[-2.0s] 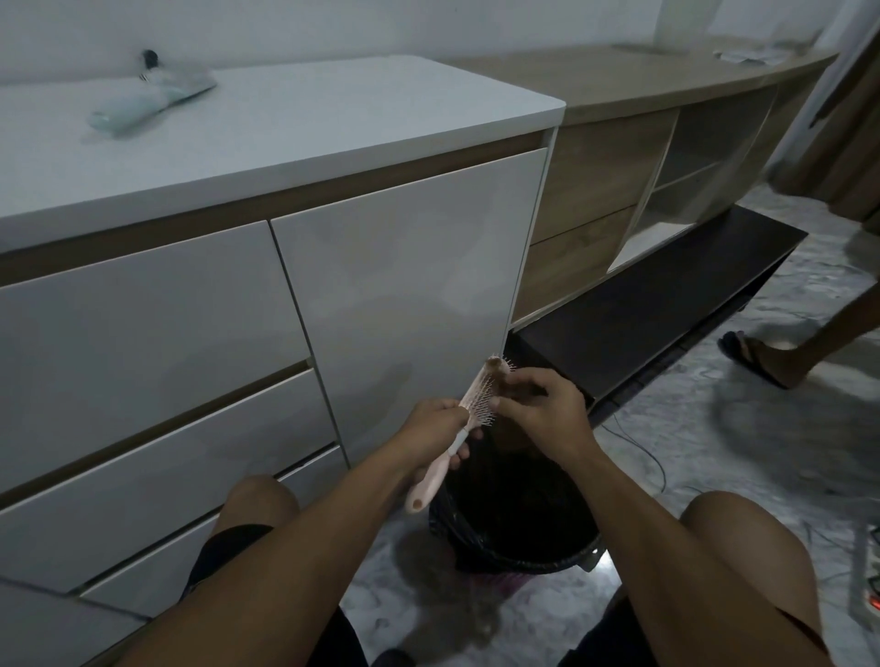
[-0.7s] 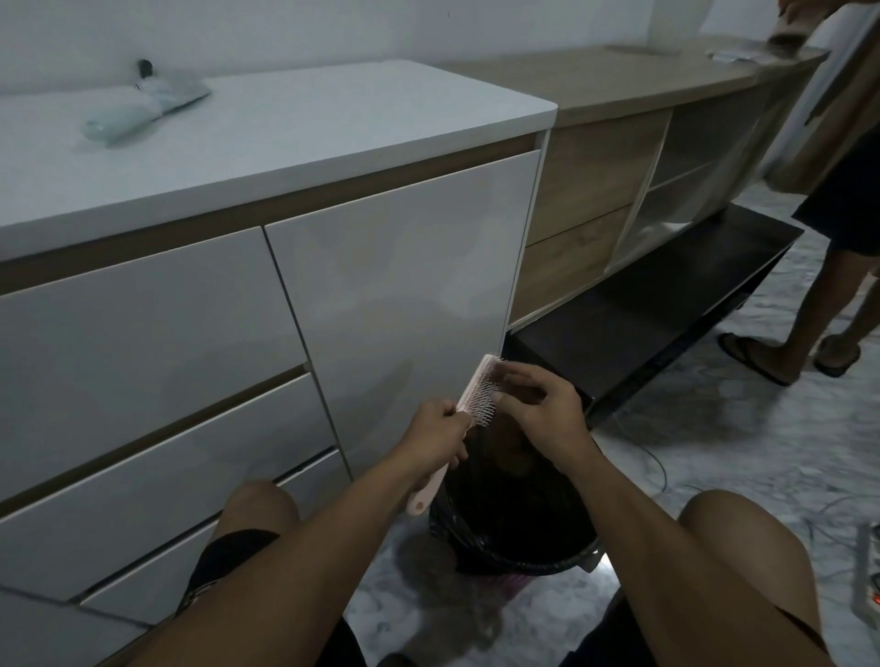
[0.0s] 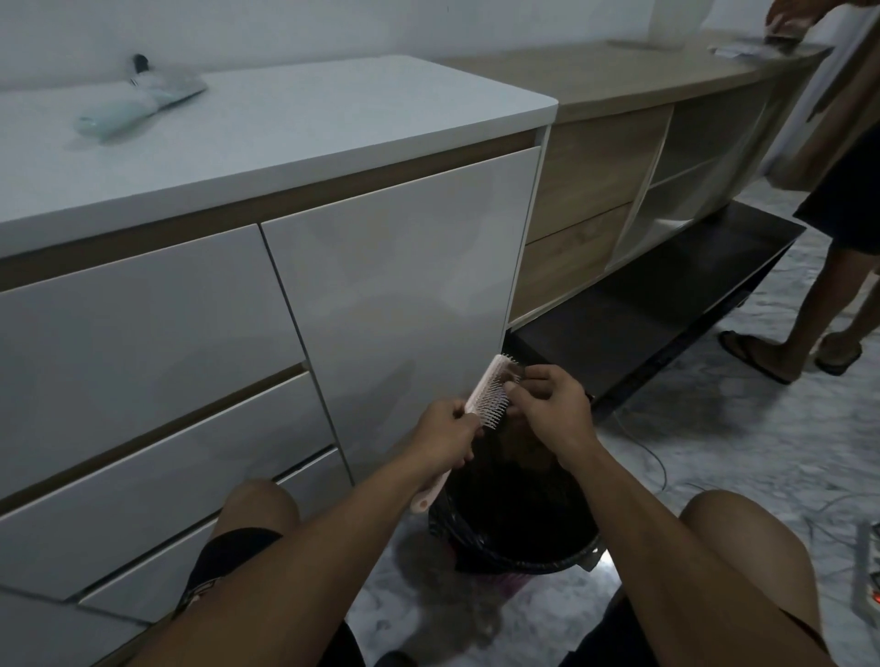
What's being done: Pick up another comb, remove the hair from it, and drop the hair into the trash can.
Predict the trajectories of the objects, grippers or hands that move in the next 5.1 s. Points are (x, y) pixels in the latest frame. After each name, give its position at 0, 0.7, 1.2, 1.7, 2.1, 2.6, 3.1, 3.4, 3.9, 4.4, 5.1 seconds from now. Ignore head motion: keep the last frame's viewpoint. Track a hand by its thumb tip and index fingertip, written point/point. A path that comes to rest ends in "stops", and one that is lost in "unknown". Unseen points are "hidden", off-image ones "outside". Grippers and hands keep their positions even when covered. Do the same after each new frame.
pink hairbrush: (467, 424) (471, 423) (463, 426) (464, 423) (444, 415) (474, 414) (455, 398) (454, 402) (459, 428) (469, 431) (472, 434)
tuft of hair: (512, 374) (514, 385) (526, 393) hidden hidden hidden hidden hidden hidden hidden hidden
left hand: (472, 417)/(485, 416) (478, 418)/(486, 425) (465, 418)/(473, 424) (464, 413)/(476, 416) (442, 409)/(454, 411) (475, 406)/(489, 406) (459, 389)/(464, 389) (454, 394)/(460, 390) (457, 426)/(469, 427) (470, 429)/(481, 428) (470, 435)/(486, 427)
right hand: (509, 388)/(521, 375) (508, 391)/(513, 371) (540, 385)/(535, 370) (513, 402)/(510, 391) (532, 431)/(518, 428) (504, 439)/(486, 414) (512, 433)/(503, 443) (513, 442)/(504, 450) (502, 425)/(496, 424) (497, 408)/(503, 409) (525, 384)/(519, 399)

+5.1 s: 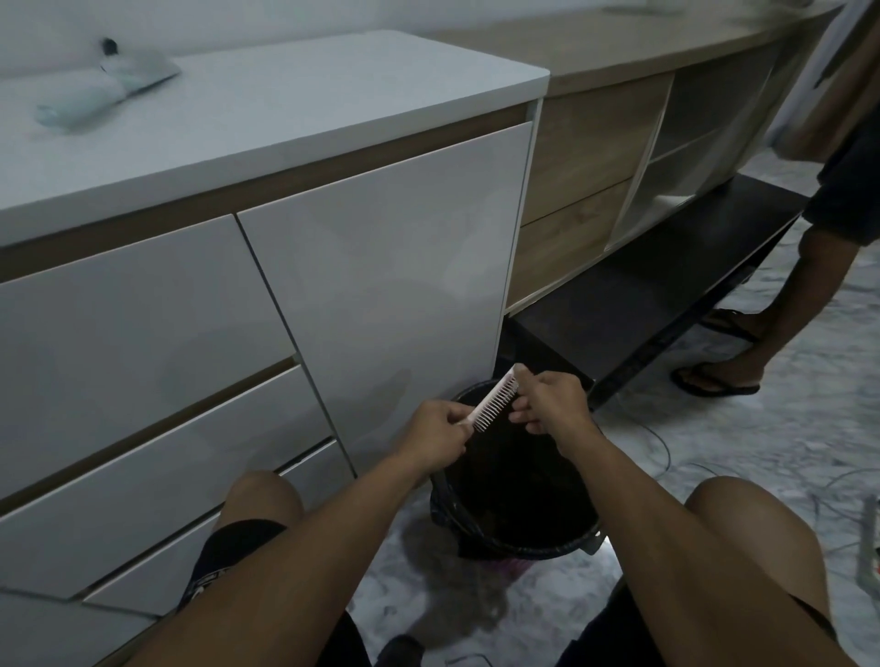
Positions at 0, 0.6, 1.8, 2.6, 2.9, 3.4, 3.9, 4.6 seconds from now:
pink hairbrush: (469, 424) (463, 423) (458, 427) (466, 428) (467, 424) (464, 427) (459, 408) (446, 387)
left hand: (467, 424)/(483, 415) (463, 421)/(475, 420) (452, 425)/(470, 426) (457, 435)/(477, 429) (463, 431)/(483, 423) (457, 433)/(476, 428) (475, 407)/(475, 407) (441, 406)/(456, 391)
right hand: (521, 371)/(516, 387) (509, 381)/(507, 367) (482, 397)/(483, 390) (501, 383)/(500, 377) (512, 371)/(509, 376) (502, 388)/(501, 383) (535, 364)/(529, 374) (486, 351)/(491, 342)

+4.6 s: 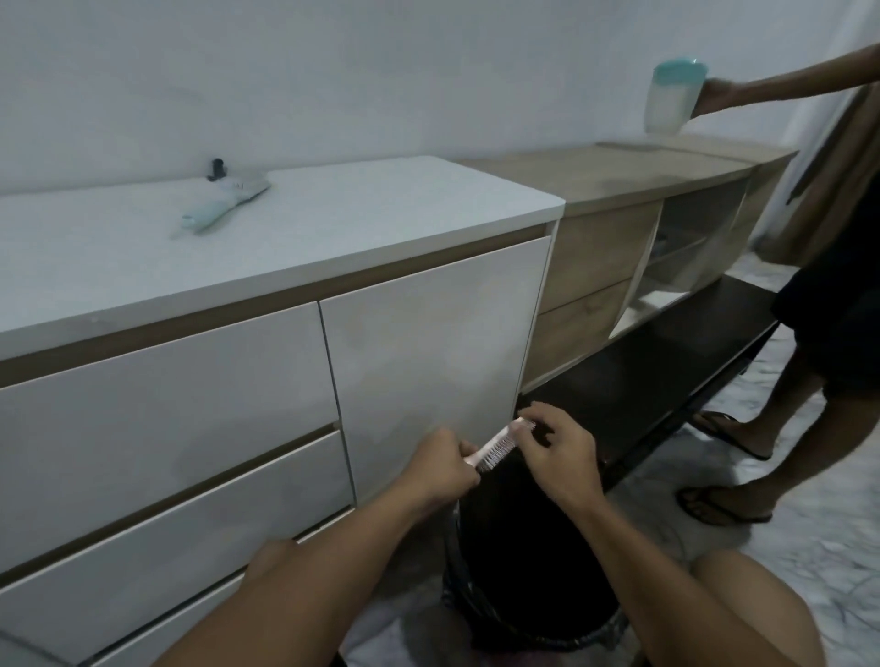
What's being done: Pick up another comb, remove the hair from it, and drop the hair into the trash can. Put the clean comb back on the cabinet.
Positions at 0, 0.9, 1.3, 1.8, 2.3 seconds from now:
pink hairbrush: (476, 459) (468, 474) (473, 437) (455, 242) (326, 208)
left hand: (472, 477)/(484, 463) (469, 474)/(486, 481) (486, 454)/(487, 444) (439, 273)/(431, 253) (316, 219)/(317, 220)
right hand: (513, 427)/(516, 419) (529, 429)/(525, 418) (532, 384)/(527, 380) (499, 184)/(510, 174) (345, 180)/(347, 163)

